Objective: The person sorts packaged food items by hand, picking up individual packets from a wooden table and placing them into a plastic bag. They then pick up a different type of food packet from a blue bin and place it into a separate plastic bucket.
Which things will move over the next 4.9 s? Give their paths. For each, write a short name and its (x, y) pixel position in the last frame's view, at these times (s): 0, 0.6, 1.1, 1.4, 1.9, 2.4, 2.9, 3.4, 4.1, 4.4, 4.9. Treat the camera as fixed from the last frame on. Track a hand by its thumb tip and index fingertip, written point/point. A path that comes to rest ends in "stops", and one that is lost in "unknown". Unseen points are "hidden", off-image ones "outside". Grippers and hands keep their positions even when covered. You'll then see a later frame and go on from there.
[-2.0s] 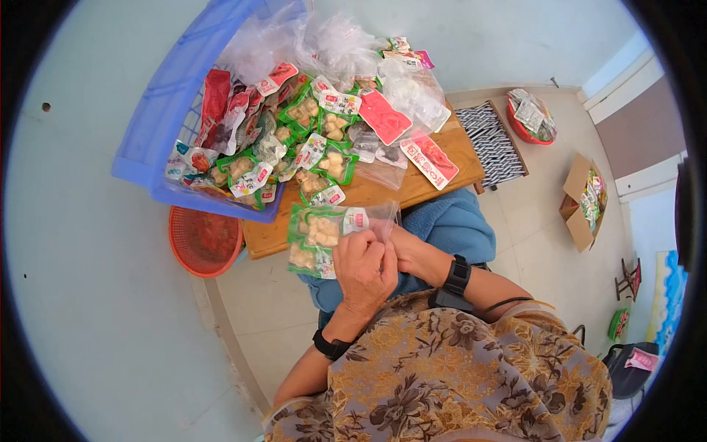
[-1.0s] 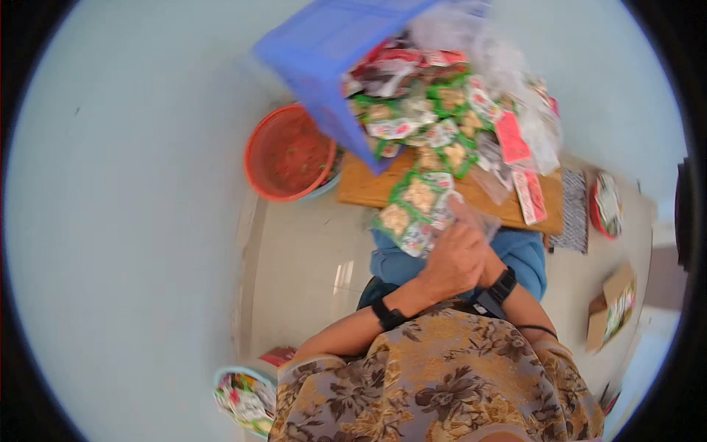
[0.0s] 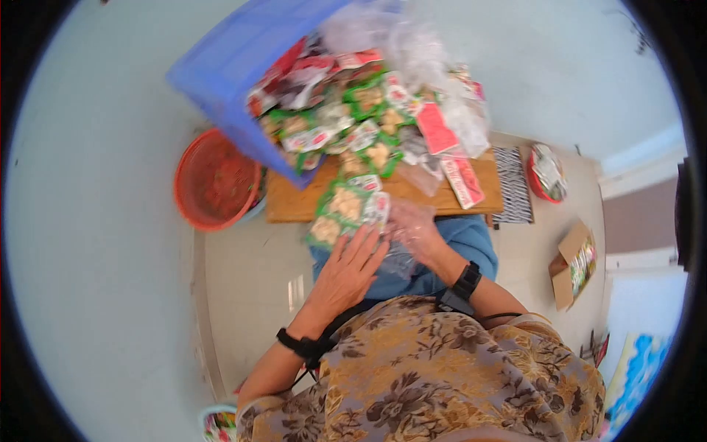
clear zip bag of green snack packets: (356, 221) (364, 223) (367, 221) (418, 261) (424, 276) (424, 276) (433, 282) (422, 278) (398, 283) (395, 281) (406, 283)
left hand: (378, 281)/(389, 245) (387, 260)/(401, 237) (381, 261)/(396, 241) (342, 263)/(355, 244) (339, 273)/(338, 275) (375, 279)/(379, 253) (418, 278)/(415, 275) (402, 286)/(396, 283) (371, 305)/(357, 301) (360, 287)/(347, 287) (402, 301)/(385, 270)
right hand: (396, 207)/(384, 205) (442, 212)/(435, 194) (431, 207)/(427, 197) (467, 213)/(464, 207) (460, 252)/(453, 254) (446, 265)/(446, 266) (447, 276)/(442, 271) (446, 279)/(444, 275) (442, 272)/(442, 273) (443, 269)/(444, 271) (438, 275)/(439, 274)

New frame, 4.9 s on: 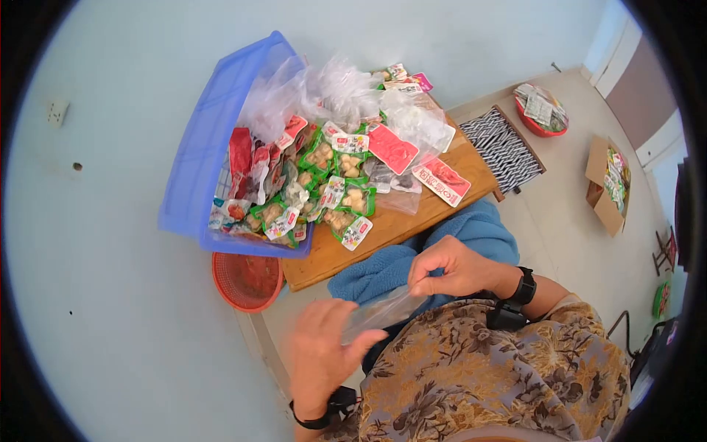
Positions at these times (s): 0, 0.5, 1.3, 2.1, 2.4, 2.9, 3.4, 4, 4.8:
clear zip bag of green snack packets: (381, 313) (406, 301) (389, 292) (392, 310) (386, 303) (390, 291) (396, 271) (371, 299) (371, 306)
left hand: (380, 329)/(355, 310) (401, 311)/(395, 313) (378, 266)/(375, 276) (395, 287)/(390, 289) (356, 267)/(366, 275) (391, 308)/(381, 289) (379, 278)/(379, 268) (360, 304)/(363, 290) (308, 421)/(299, 429)
right hand: (414, 294)/(418, 291) (419, 310)/(403, 294) (422, 315)/(406, 306) (416, 315)/(397, 295) (410, 304)/(394, 288) (406, 281)/(400, 276) (409, 263)/(398, 251) (390, 301)/(377, 279) (385, 309)/(373, 286)

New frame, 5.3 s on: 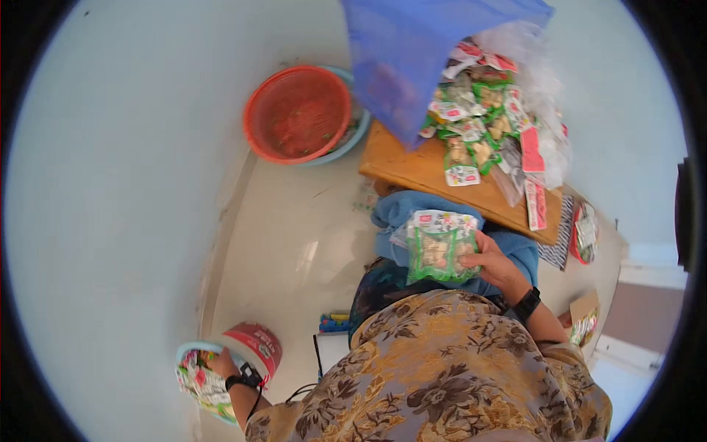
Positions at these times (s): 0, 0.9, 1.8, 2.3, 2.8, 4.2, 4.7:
clear zip bag of green snack packets: (442, 246) (442, 245) (444, 245) (442, 246) (444, 245) (503, 237) (494, 238)
light blue basin of snack packets: (210, 382) (209, 380) (226, 367) (253, 334) (295, 273) (320, 248) (320, 248)
white bucket with red label: (254, 348) (252, 348) (275, 334) (309, 306) (363, 253) hidden hidden
left hand: (225, 344)/(214, 346) (224, 342)/(221, 349) (249, 336)/(242, 340) (265, 290)/(257, 293) (337, 237)/(323, 240) (491, 218)/(479, 201) (481, 237)/(474, 226)
right hand: (460, 261)/(452, 231) (459, 260)/(452, 230) (465, 260)/(452, 230) (464, 260)/(452, 230) (465, 262)/(452, 229) (517, 257)/(511, 226) (508, 260)/(501, 231)

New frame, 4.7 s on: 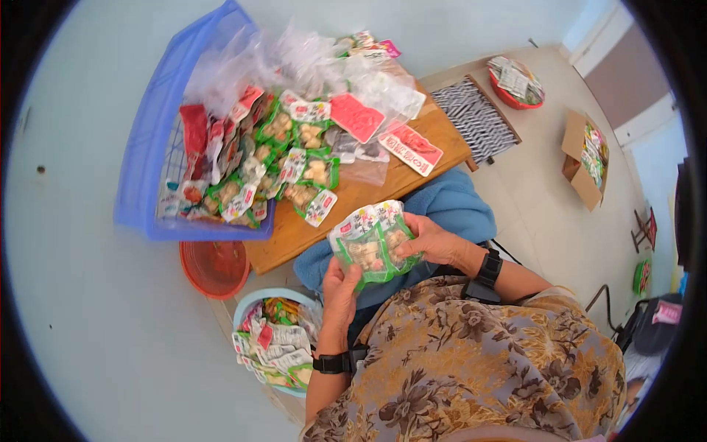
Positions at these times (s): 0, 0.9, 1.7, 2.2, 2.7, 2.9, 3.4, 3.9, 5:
clear zip bag of green snack packets: (373, 243) (237, 348) (251, 343) (248, 340) stops
left hand: (353, 261)/(353, 246) (235, 367)/(237, 357) (246, 352)/(251, 349) (243, 348)/(249, 344) stops
right hand: (398, 253)/(381, 225) (356, 271)/(348, 265) (358, 265)/(352, 263) (359, 264)/(354, 264) stops

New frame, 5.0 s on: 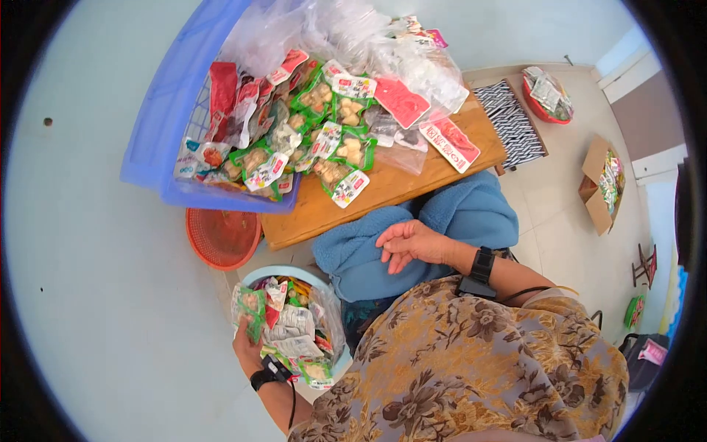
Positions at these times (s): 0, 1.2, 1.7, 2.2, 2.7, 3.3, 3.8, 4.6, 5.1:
empty clear zip bag: hidden (378, 53) (399, 97) (370, 202) (370, 228) (387, 235) (390, 242) (382, 231) (386, 254)
left hand: (242, 317)/(247, 317) (365, 239)/(353, 223) (380, 228)/(349, 199) (357, 247)/(356, 234) (333, 263)/(351, 259) (347, 259)/(341, 232) (353, 256)/(337, 231) (357, 256)/(348, 247) (329, 261)/(335, 262)
right hand: (387, 245)/(380, 247) (387, 75)/(386, 71) (442, 103)/(437, 94) (425, 188)/(416, 190) (416, 186)/(406, 194) (412, 233)/(406, 215) (416, 222)/(413, 220) (423, 200)/(416, 209) (411, 209)/(406, 218)

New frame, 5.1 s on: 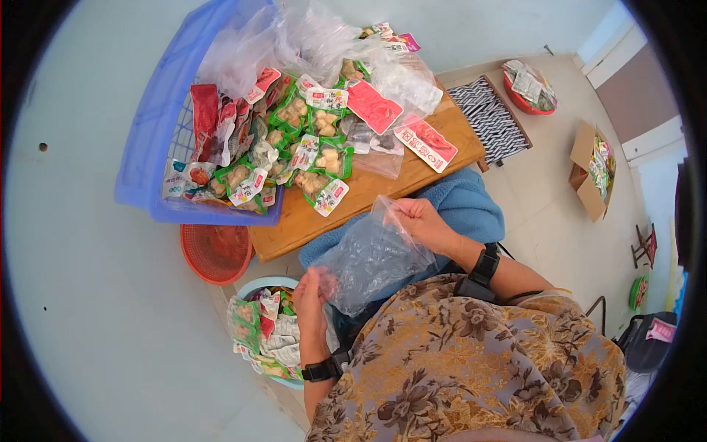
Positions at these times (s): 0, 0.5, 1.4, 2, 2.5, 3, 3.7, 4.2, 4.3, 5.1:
empty clear zip bag: (370, 259) (356, 249) (340, 247) (341, 246) (337, 245) (329, 251) (319, 252) (326, 249) (327, 249) (354, 228)
red and white snack packet: (373, 107) (373, 107) (373, 107) (373, 107) (373, 107) (373, 107) (373, 107) (367, 99) (366, 99) (425, 151)
left hand: (315, 270)/(322, 270) (286, 259)/(291, 266) (390, 244)/(356, 228) (340, 247)/(333, 235) (354, 243)/(347, 242) (339, 245)/(335, 245) (330, 249)/(326, 247) (330, 247)/(327, 247) (331, 244)/(328, 245) (358, 210)/(355, 208)
right hand: (390, 212)/(386, 222) (384, 208)/(388, 215) (373, 216)/(374, 226) (373, 222)/(376, 220) (373, 217)/(375, 214) (367, 217)/(370, 205) (377, 153)/(375, 143) (387, 124)/(370, 103) (388, 125)/(374, 104) (464, 139)/(448, 140)

